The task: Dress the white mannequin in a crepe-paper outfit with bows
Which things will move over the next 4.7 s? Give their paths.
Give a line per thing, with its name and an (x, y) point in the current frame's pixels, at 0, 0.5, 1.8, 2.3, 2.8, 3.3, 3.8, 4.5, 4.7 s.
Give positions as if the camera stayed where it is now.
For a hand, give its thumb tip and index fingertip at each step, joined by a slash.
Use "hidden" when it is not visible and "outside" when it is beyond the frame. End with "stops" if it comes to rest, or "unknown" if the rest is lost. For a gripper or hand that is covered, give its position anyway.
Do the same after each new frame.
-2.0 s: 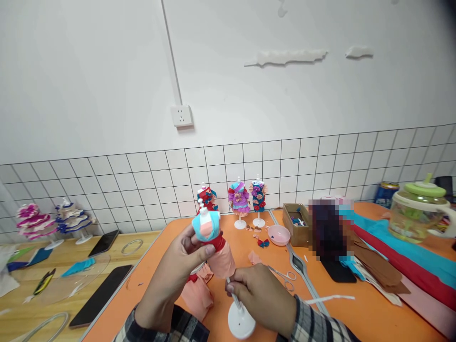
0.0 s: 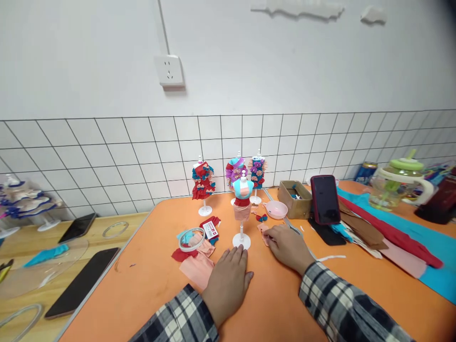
small pink crepe-paper scrap: (265, 234) (264, 232) (261, 271) (262, 294) (255, 276) (213, 257) (203, 251) (196, 240) (194, 240)
left hand: (251, 273)/(249, 253) (251, 271)/(248, 251) (245, 265)/(245, 267) (245, 267)/(244, 271) (248, 280)/(244, 278) (182, 256)/(187, 248) (179, 250)/(185, 248) (183, 253)/(189, 247) (184, 267)/(186, 256)
right hand: (271, 240)/(266, 240) (268, 233)/(266, 234) (265, 251)/(256, 235) (252, 273)/(248, 268) (250, 276)/(245, 265) (221, 253)/(216, 252) (210, 252)/(203, 249) (215, 242)/(210, 242) (208, 253)/(202, 247)

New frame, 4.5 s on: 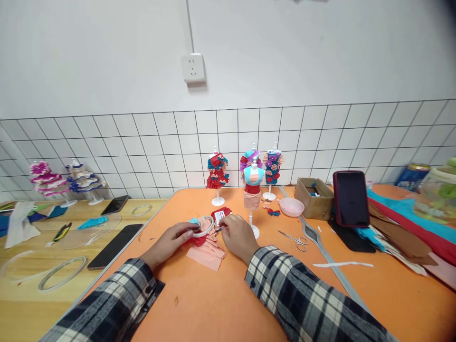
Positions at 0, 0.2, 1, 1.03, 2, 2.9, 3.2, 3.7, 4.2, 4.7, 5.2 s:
red crepe-paper piece: (197, 240) (194, 239) (188, 239) (188, 239) (265, 275) (261, 276) (228, 294) (196, 238) (201, 243) (199, 249) (211, 249)
large pink crepe-paper sheet: (207, 255) (207, 255) (207, 255) (207, 255) (207, 255) (207, 255) (207, 255) (207, 255) (207, 255) (207, 255) (205, 285)
left hand: (194, 233)/(200, 230) (194, 246)/(197, 237) unknown
right hand: (224, 229)/(219, 227) (216, 237)/(211, 231) (212, 246)/(207, 223) (213, 249)/(208, 224) (256, 251)/(252, 242) (258, 257)/(258, 245) (240, 272)/(232, 265) (217, 228)/(215, 225) (212, 229)/(213, 227) (203, 320)/(198, 288) (209, 304)/(212, 290)

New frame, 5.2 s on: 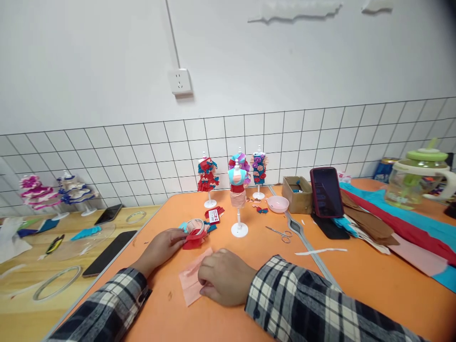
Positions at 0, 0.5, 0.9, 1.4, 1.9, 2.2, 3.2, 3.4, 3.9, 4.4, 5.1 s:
red crepe-paper piece: (195, 240) (200, 233) stops
large pink crepe-paper sheet: (195, 278) (202, 272) (208, 265) (236, 278) (247, 263) (250, 277) (237, 261) (239, 263) (225, 259) (217, 259) (220, 267)
small metal scissors: (281, 234) (281, 234) (281, 234) (281, 234) hidden hidden (280, 233) (278, 231) (276, 230) (259, 271) (250, 283)
left hand: (187, 240)/(193, 238) (187, 238)/(192, 229) (179, 235)/(186, 228) (208, 262)/(212, 255) (243, 300)/(242, 300) (249, 322)/(252, 317) (224, 250)/(215, 253) (231, 267)/(216, 262) (215, 239)/(220, 241) (218, 241)/(220, 227) (223, 249)/(225, 231)
right hand: (200, 296)/(203, 284) (211, 269)/(211, 260) (217, 267)/(218, 257) (248, 269)/(246, 265) (260, 236)/(258, 238) (261, 236)/(260, 236) (288, 228)/(288, 231) (288, 235)/(286, 239) (282, 235)/(278, 231) (263, 282)/(265, 291) (248, 303)/(243, 304)

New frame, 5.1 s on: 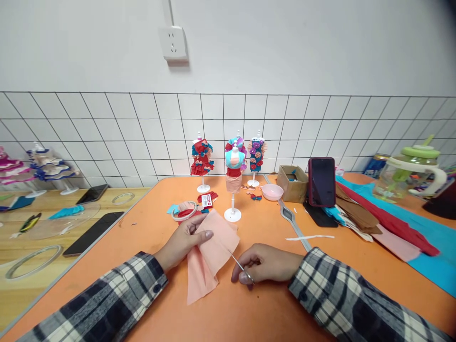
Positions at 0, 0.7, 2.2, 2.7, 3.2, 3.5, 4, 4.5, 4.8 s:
large pink crepe-paper sheet: (210, 250) (205, 255) (213, 264) (212, 268) (211, 266) (212, 268) stops
small metal scissors: (240, 266) (240, 249) (244, 266) (245, 269) (243, 265) (244, 270) (243, 267) (244, 270) (242, 267)
left hand: (214, 232)/(217, 216) (210, 227)/(213, 224) (221, 248)/(223, 230) (223, 247)/(224, 230) (222, 246)/(222, 230) (224, 249)/(225, 227) (223, 249)/(224, 232) (226, 253)/(229, 234) (226, 254)/(228, 232)
right hand: (238, 284)/(232, 285) (248, 250)/(235, 262) (246, 280)/(232, 290) (246, 281)/(232, 289) (243, 283)/(238, 291) (242, 283)/(234, 293) (243, 284)/(240, 293) (242, 283)/(239, 295) (243, 286)/(241, 295)

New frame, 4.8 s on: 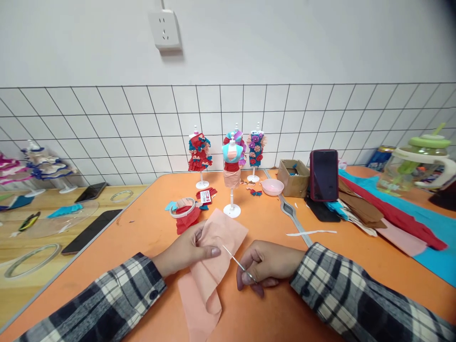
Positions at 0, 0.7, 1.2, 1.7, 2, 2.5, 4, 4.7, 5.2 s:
large pink crepe-paper sheet: (210, 268) (214, 269) (214, 270) (213, 268) (214, 271) (213, 273) (216, 269) (214, 277) (213, 275)
left hand: (223, 251)/(227, 228) (225, 257)/(229, 226) (225, 257)/(230, 229) (223, 250)/(227, 224) (225, 255)/(229, 228) (226, 258)/(230, 230) (223, 243)/(224, 214) (222, 251)/(224, 227) (218, 236)/(213, 248)
right hand: (241, 284)/(239, 292) (239, 281)/(235, 291) (240, 284)/(239, 295) (241, 291)/(240, 295) (239, 285)/(236, 296) (240, 287)/(238, 297) (239, 286)/(240, 287) (254, 279)/(237, 295) (252, 281)/(233, 296)

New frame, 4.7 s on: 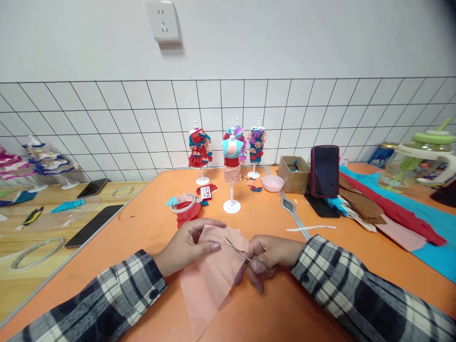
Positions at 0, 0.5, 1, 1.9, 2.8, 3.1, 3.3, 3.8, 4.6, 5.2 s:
large pink crepe-paper sheet: (213, 270) (212, 268) (209, 275) (211, 272) (211, 270) (210, 273) (210, 278) (211, 282) (211, 286) (213, 278)
small metal scissors: (244, 255) (242, 258) (242, 263) (241, 261) (246, 261) (242, 262) (242, 264) stops
left hand: (221, 245)/(223, 222) (217, 231)/(212, 242) (222, 251)/(223, 248) (219, 245)/(219, 242) (218, 243)/(222, 235) (220, 246)/(219, 247) (222, 253)/(222, 252) (224, 254)/(227, 249) (225, 260)/(224, 263) (218, 241)/(223, 242)
right hand: (251, 271)/(235, 288) (250, 274)/(231, 288) (249, 280)/(227, 290) (248, 275)/(226, 285) (248, 272)/(229, 283) (250, 280)/(231, 291) (250, 283)/(231, 295) (241, 281)/(226, 290) (244, 288)/(229, 296) (241, 285)/(238, 290)

